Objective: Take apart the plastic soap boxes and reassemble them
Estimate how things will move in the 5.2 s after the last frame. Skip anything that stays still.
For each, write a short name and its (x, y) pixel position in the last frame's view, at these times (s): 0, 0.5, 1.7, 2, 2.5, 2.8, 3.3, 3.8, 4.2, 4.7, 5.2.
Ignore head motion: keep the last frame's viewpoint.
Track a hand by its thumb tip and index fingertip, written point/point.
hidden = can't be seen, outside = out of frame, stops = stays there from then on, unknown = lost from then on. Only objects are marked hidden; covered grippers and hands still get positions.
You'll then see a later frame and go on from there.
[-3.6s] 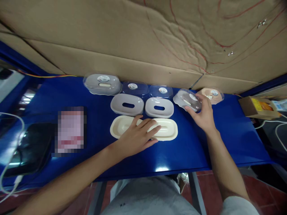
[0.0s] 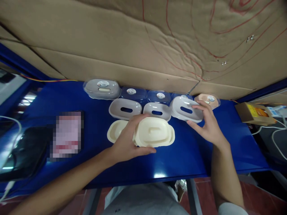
cream soap box base: (154, 132) (151, 136) (192, 129) (187, 130) (184, 136) stops
clear soap box lid with sticker: (209, 99) (209, 99) (209, 99) (209, 99) (209, 99) (209, 99) (210, 106) (208, 108) (213, 106) (170, 139) (167, 140)
peach slotted soap box tray: (208, 102) (208, 102) (208, 102) (208, 102) (208, 102) (208, 102) (205, 108) (203, 109) (207, 105) (164, 140) (161, 141)
left hand: (156, 152)/(148, 116) (157, 157)/(153, 120) (156, 149)/(159, 143) (155, 147)/(157, 143) (154, 147)/(156, 143) (154, 147)/(155, 143) (154, 147)/(154, 144) (154, 147)/(154, 144) (155, 148)/(161, 141) (161, 166)/(156, 117) (161, 165)/(159, 124)
right hand: (187, 122)/(191, 108) (188, 125)/(190, 114) (195, 147)/(190, 127) (190, 146)/(183, 128) (194, 129)/(192, 119) (204, 111)/(209, 101) (201, 112)/(214, 101) (201, 115)/(212, 104) (203, 111)/(218, 100) (168, 153)/(173, 123) (168, 166)/(169, 125)

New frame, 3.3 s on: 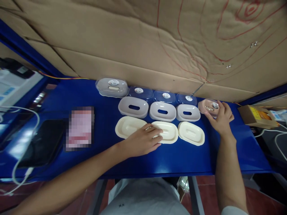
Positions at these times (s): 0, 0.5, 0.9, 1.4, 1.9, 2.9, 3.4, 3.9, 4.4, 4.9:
clear soap box lid with sticker: (213, 106) (211, 108) (216, 106) (177, 134) (174, 135) (205, 106) (204, 107) (205, 106) (203, 104) (203, 104)
peach slotted soap box tray: (208, 108) (206, 109) (210, 105) (171, 134) (169, 136) (168, 136) (168, 137) (168, 137) (166, 138) (173, 136)
cream soap box base: hidden hidden hidden (174, 132) (170, 134) (169, 135) (169, 136) (169, 136) (168, 136) (157, 143)
left hand: (159, 143)/(159, 140) (159, 144)/(159, 140) (161, 144)/(166, 138) (168, 159)/(163, 114) (167, 158)/(166, 121) (168, 160)/(167, 120) (168, 161)/(169, 123) (169, 162)/(171, 124) (169, 160)/(169, 122) (165, 163)/(166, 120)
right hand: (204, 112)/(216, 102) (203, 115)/(214, 105) (206, 111)/(220, 101) (173, 149)/(180, 120) (173, 160)/(175, 122) (200, 111)/(208, 102) (200, 114)/(203, 104) (203, 112)/(204, 106) (167, 159)/(165, 128) (177, 158)/(172, 127)

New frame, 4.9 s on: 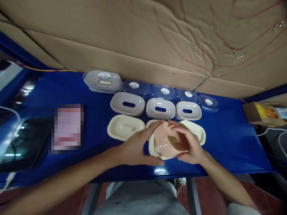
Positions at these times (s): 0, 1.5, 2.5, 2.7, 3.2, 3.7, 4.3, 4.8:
peach slotted soap box tray: (171, 141) (212, 127) (211, 118) stops
cream soap box base: (154, 146) (164, 143) (166, 140) (167, 141) (189, 127) (221, 134) (213, 133) (210, 133)
left hand: (162, 168)/(164, 121) (163, 166)/(169, 127) (165, 163)/(169, 124) (166, 166)/(169, 125) (162, 152)/(170, 129) (157, 146)/(162, 140) (150, 149)/(157, 138) (143, 148)/(149, 134)
right hand: (175, 165)/(171, 130) (208, 134)/(207, 122) (210, 119)/(209, 110) (190, 148)/(192, 117) (182, 144)/(187, 117) (212, 141)/(219, 129) (210, 143)/(207, 133) (196, 146)/(191, 138)

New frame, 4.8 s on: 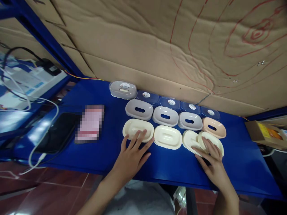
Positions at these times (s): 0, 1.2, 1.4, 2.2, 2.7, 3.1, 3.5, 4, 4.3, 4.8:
cream soap box base: (211, 144) (225, 151) stops
clear soap box lid with sticker: (124, 87) (124, 87) (124, 87) hidden hidden (174, 144) (172, 118) (154, 87) (137, 89) (120, 92)
grey slotted soap box tray: (123, 91) (123, 91) (123, 91) hidden hidden (172, 151) (165, 126) (121, 93) (99, 79) (94, 78)
cream soap box base: (124, 90) (124, 90) (124, 90) hidden hidden (171, 148) (159, 141) (132, 110) (114, 91) (108, 87)
left hand: (148, 149)/(155, 138) (151, 154)/(157, 141) (152, 154)/(157, 141) unknown
right hand: (198, 155)/(193, 148) (203, 152)/(198, 145) (203, 151)/(196, 144) (197, 152)/(194, 146) (197, 152)/(195, 145) (171, 167)/(179, 143) (174, 135)/(174, 116) (152, 95)/(155, 84) (127, 98)/(126, 85) (126, 101)/(124, 87)

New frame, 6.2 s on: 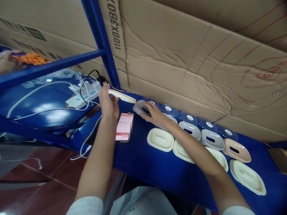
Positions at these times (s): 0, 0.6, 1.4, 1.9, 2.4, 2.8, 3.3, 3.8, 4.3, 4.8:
grey slotted soap box tray: (144, 109) (146, 114) stops
cream soap box base: (136, 102) (129, 98) (140, 121) (137, 126) (141, 130) (145, 131) (146, 132) (146, 132) (146, 132) (142, 153)
right hand: (141, 115)/(141, 105) (143, 122)/(142, 111) (136, 132)/(138, 112) (134, 140)/(135, 121) (141, 141)/(138, 127) (143, 142)/(141, 130) (196, 166)/(195, 154) (234, 179)/(238, 169) (233, 179)/(241, 170) (234, 182)/(239, 173)

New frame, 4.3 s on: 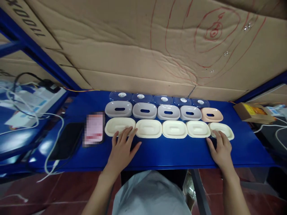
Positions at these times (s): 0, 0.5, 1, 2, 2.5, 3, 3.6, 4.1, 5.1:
grey slotted soap box tray: (118, 109) (118, 109) (118, 109) (119, 111) (154, 145) (155, 150) (158, 149) stops
cream soap box base: (120, 127) (119, 148) (153, 154) (154, 150) (153, 143) hidden hidden hidden (156, 147)
left hand: (138, 141)/(137, 129) (133, 153)/(138, 147) (160, 174)/(170, 165) (122, 115)/(118, 103) (151, 157)/(158, 135) (156, 169)/(162, 144) (158, 165)/(163, 140) (158, 165)/(163, 139) (132, 111)/(135, 104)
right hand: (208, 139)/(213, 130) (208, 141)/(211, 133) (161, 149)/(156, 144) (154, 163)/(148, 150) (173, 137)/(168, 134) (165, 138)/(161, 137) (164, 136)/(160, 134) (164, 136)/(158, 134) (164, 136)/(157, 136)

